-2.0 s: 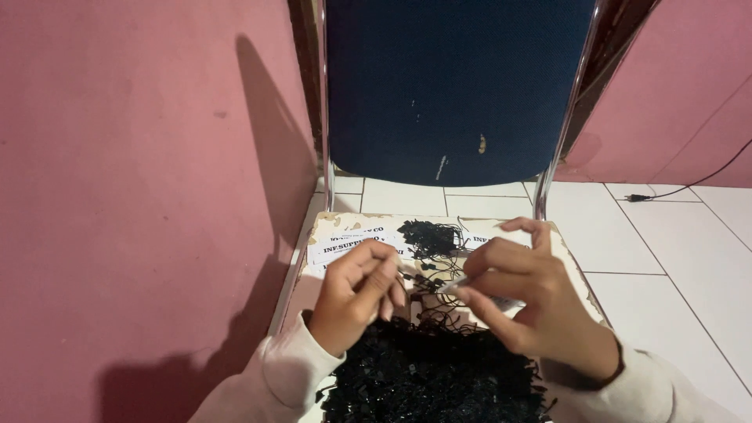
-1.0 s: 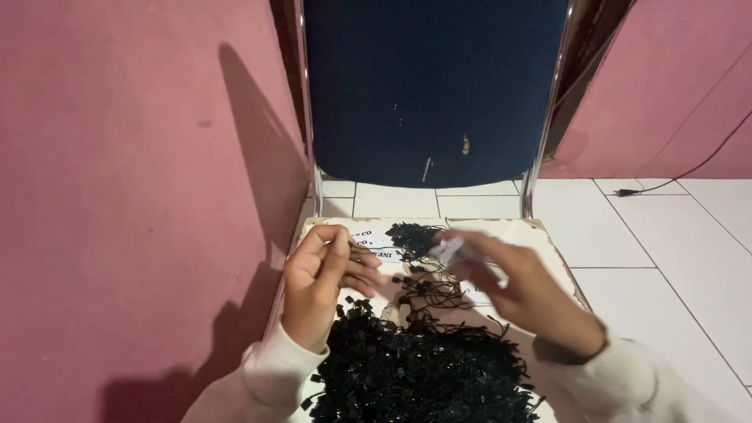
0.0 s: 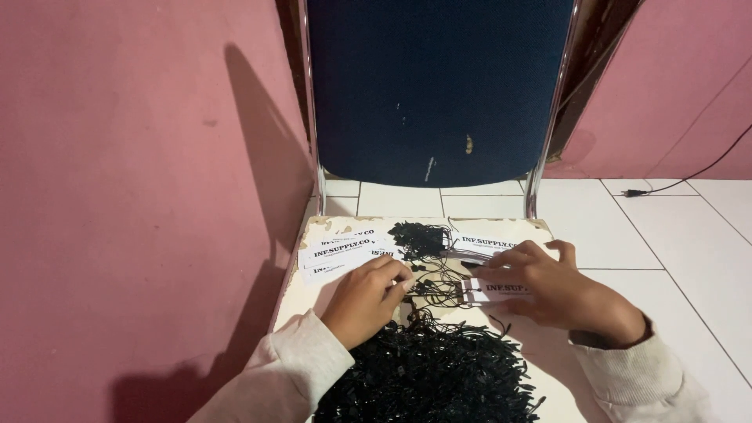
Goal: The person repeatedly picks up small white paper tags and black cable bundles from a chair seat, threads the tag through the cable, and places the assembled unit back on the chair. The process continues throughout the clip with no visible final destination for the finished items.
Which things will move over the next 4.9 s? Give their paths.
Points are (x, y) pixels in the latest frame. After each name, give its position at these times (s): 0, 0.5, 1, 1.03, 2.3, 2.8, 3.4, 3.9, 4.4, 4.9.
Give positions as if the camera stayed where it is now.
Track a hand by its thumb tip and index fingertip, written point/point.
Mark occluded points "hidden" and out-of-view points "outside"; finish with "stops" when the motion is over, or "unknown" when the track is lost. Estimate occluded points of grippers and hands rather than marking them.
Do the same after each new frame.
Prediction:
white printed paper tag: (503, 288) (488, 299) stops
white printed paper tag: (338, 249) (348, 248) (345, 251) (345, 251) (403, 287) (399, 275) (390, 284) (395, 279) (395, 278) (402, 285)
left hand: (405, 284)/(408, 284) (346, 266)/(335, 249) (342, 261)/(331, 247) (342, 261)/(330, 247) (370, 264)/(365, 245) (365, 264)/(358, 277) (359, 262)/(358, 268) (360, 265)/(360, 261) (359, 264)/(360, 259) (367, 265)/(369, 267)
right hand: (494, 308)/(475, 280) (488, 306)/(469, 268) (482, 306)/(464, 270) (480, 306)/(464, 269) (436, 302)/(428, 273) (440, 303)/(435, 278) (416, 383)/(409, 376) (413, 387)/(410, 393) (442, 369)/(409, 379) (411, 376)/(411, 374)

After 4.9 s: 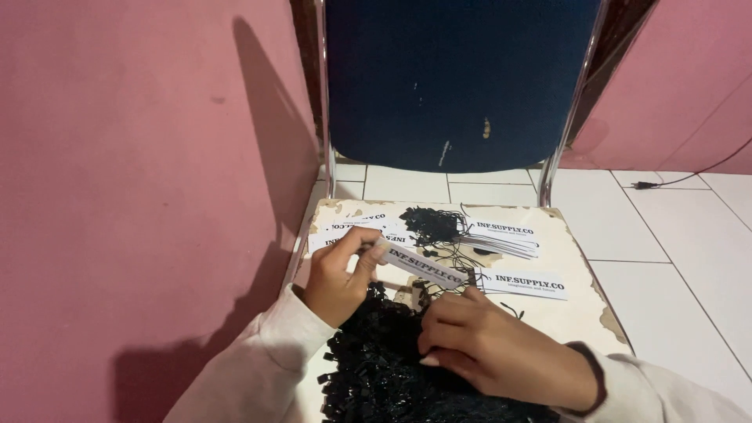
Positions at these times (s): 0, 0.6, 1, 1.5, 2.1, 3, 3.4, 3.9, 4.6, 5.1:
white printed paper tag: (421, 267) (491, 399) (483, 407) (490, 379) (480, 326) hidden hidden hidden (488, 353) (470, 374)
black tag string: hidden (469, 309) (544, 247) (451, 311) (453, 297) (432, 305) (438, 310) (435, 310) (431, 320) (427, 330)
left hand: (380, 247)/(381, 249) (445, 362)/(430, 365) (435, 361)/(420, 365) (421, 334)/(415, 341) (412, 292)/(427, 292) (423, 313)/(446, 307) (428, 316)/(442, 316) (428, 320)/(423, 319) (442, 357)/(425, 350) (440, 354)/(435, 355)
right hand: (423, 359)/(423, 358) (488, 289)/(481, 289) (546, 243)/(540, 252) (454, 316)/(469, 339) (463, 291)/(469, 319) (450, 301)/(456, 321) (446, 322)/(473, 339) (471, 301)/(459, 256) (488, 317)/(452, 279) (452, 330)/(437, 299)

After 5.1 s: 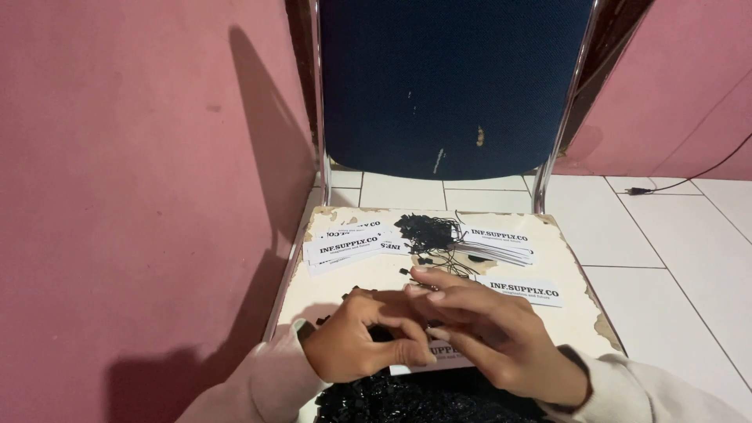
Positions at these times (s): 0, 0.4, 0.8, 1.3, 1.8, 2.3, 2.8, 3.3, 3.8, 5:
white printed paper tag: (435, 355) (449, 364) (458, 348) hidden (522, 286) stops
black tag string: (418, 331) (407, 349) (394, 306) (419, 285) (449, 278) hidden hidden hidden hidden hidden
large heap of black strings: (425, 391) (425, 391) (425, 391) (425, 391) (425, 391) (436, 370) (421, 373) (430, 369) (427, 375) (420, 384)
left hand: (431, 355)/(427, 356) (416, 332)/(416, 331) (386, 299)/(388, 303) (379, 276)/(382, 285) (421, 279)/(417, 274) (441, 377)/(447, 346) (440, 385)/(446, 349) (443, 418)/(460, 382) outside/(462, 421) (350, 252)/(350, 236)
right hand: (444, 332)/(428, 300) (436, 334)/(431, 301) (428, 366)/(421, 336) (488, 325)/(473, 292) (509, 295)/(497, 277) (494, 294)/(483, 283) (489, 351)/(470, 358) (486, 293)/(452, 290) (452, 293)/(449, 297) (481, 307)/(428, 285)

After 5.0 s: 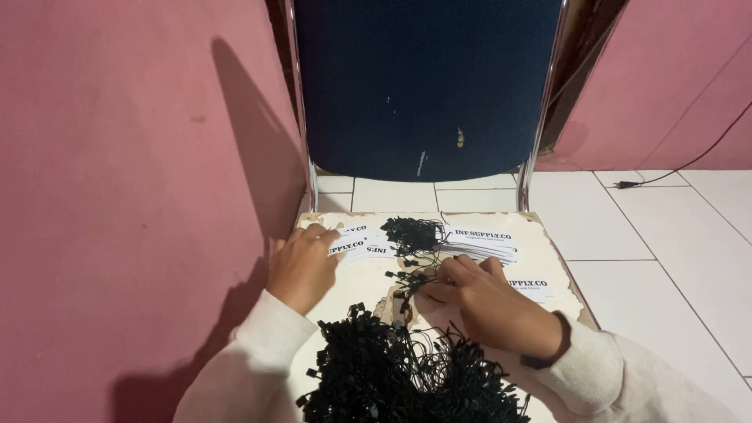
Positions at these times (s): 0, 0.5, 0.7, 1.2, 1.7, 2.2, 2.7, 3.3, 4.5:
white printed paper tag: (337, 248) (339, 249) (346, 245) (375, 223) (402, 315) (411, 334) (392, 312) (345, 267) (394, 312)
left hand: (341, 256)/(340, 240) (328, 253)/(326, 248) (335, 252)/(332, 250) (366, 238)/(366, 218) (410, 331)/(415, 319) (405, 347)/(403, 340) (383, 319)/(385, 316) (333, 272)/(338, 276) (387, 324)/(386, 314)
right hand: (472, 306)/(419, 286) (478, 294)/(420, 293) (471, 297)/(422, 293) (409, 357)/(399, 353) (424, 348)/(411, 340) (427, 387)/(422, 377) (403, 378)/(398, 356) (429, 414)/outside (467, 363)/(449, 366)

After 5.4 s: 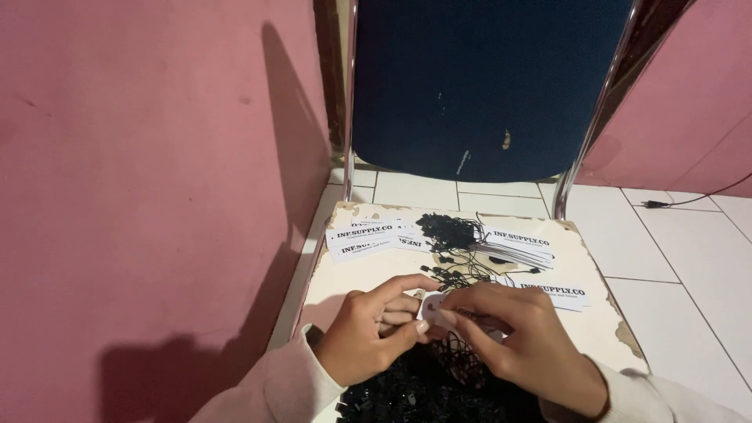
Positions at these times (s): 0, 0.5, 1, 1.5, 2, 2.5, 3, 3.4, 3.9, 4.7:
white printed paper tag: (444, 313) (452, 317) (453, 339) (451, 365) (460, 369) (446, 349) (462, 328) (457, 338) (457, 319) (533, 295)
black tag string: (432, 308) (434, 305) (435, 316) (450, 335) hidden hidden hidden (460, 361) (458, 353) (462, 305)
left hand: (425, 329)/(439, 289) (430, 334)/(439, 291) (429, 334)/(437, 307) (440, 357)/(425, 346) (445, 380)/(443, 366) (434, 349)/(440, 344) (428, 342)/(429, 353) (447, 357)/(441, 364) (441, 373)/(434, 373) (419, 320)/(421, 331)
right hand: (450, 316)/(440, 310) (443, 318)/(437, 314) (438, 324)/(436, 327) (432, 356)/(440, 336) (446, 362)/(459, 359) (443, 347)/(460, 343) (468, 331)/(483, 327) (479, 358)/(474, 341) (485, 349)/(477, 339) (529, 304)/(523, 294)

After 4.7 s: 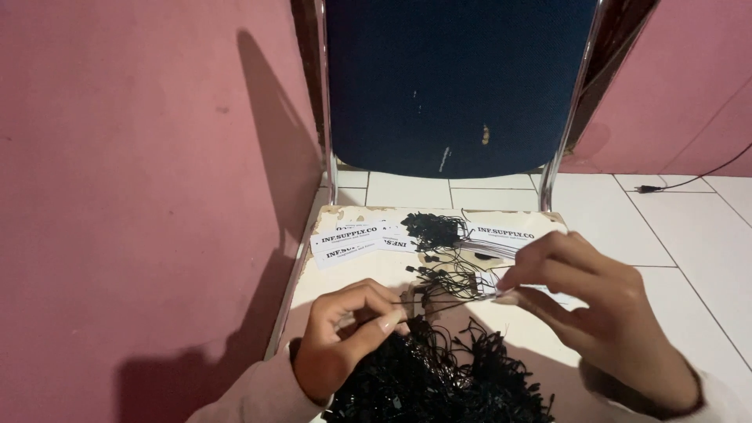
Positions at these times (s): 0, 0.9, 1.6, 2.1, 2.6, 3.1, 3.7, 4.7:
white printed paper tag: (511, 290) (516, 274) (513, 287) (502, 284) (502, 284) (502, 284) (502, 284) hidden
black tag string: (441, 304) (445, 271) (440, 280) (438, 279) (435, 278) hidden hidden hidden
left hand: (400, 321)/(402, 332) (421, 277)/(419, 284) (422, 283)/(422, 279) (423, 279)/(427, 268) (419, 275)/(423, 266) (324, 224)/(342, 205) (357, 241)/(346, 226) (340, 228)/(328, 222)
right hand: (506, 299)/(500, 290) (499, 293)/(476, 264) (507, 316)/(484, 273) (537, 315)/(526, 256) (526, 311)/(511, 273) (539, 299)/(519, 257) (459, 286)/(454, 277) (453, 298)/(445, 291)

